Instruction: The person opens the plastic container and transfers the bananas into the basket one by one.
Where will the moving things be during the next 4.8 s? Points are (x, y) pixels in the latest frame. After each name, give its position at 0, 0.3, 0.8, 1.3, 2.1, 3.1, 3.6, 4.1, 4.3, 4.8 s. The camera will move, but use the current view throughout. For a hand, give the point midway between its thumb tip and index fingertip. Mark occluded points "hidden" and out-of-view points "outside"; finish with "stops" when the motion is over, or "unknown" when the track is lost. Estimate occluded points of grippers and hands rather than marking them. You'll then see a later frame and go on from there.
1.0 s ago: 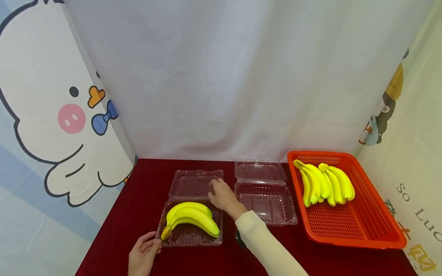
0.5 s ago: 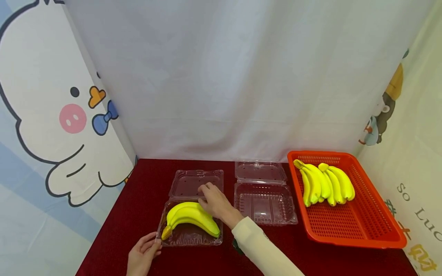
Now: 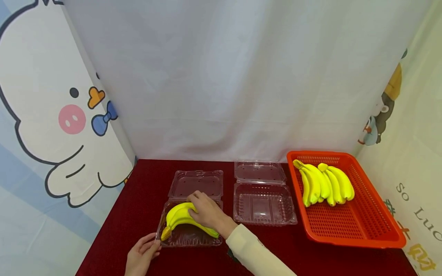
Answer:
right hand: (187, 202) (181, 208) (170, 220) (164, 229) (165, 226) (165, 215) (168, 209) (171, 202) (174, 199) (179, 194)

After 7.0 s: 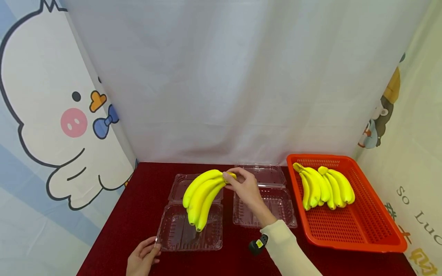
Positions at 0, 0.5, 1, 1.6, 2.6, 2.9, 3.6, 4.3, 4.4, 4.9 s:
bunch of yellow bananas: (202, 195) (218, 192) (236, 198) (259, 202) (296, 201) (312, 201) (339, 207) (342, 216) (342, 217) (340, 221)
right hand: (222, 172) (238, 170) (255, 175) (276, 180) (315, 184) (329, 187) (359, 196) (363, 204) (363, 204) (361, 208)

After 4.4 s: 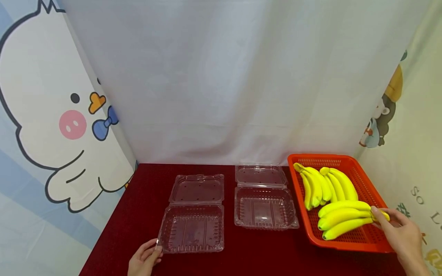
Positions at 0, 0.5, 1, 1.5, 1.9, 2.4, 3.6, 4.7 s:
bunch of yellow bananas: (345, 217) (342, 221) (341, 223) stops
clear plastic clamshell container: (195, 214) (195, 214) (195, 214) (195, 214) (195, 214) (195, 214) (195, 211) (198, 199)
left hand: (160, 237) (161, 236) (161, 236) (161, 237) (161, 236) (161, 236) (159, 232) (166, 217)
right hand: (366, 204) (363, 208) (361, 213) (359, 212) (356, 210) (356, 211) (348, 211) (335, 211)

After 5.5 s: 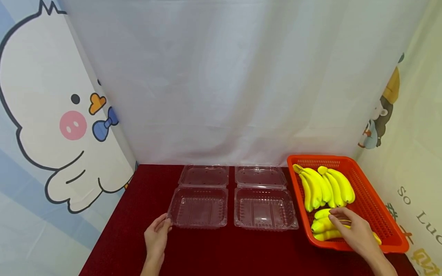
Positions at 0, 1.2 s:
left hand: (169, 212) (175, 197)
right hand: (319, 209) (305, 202)

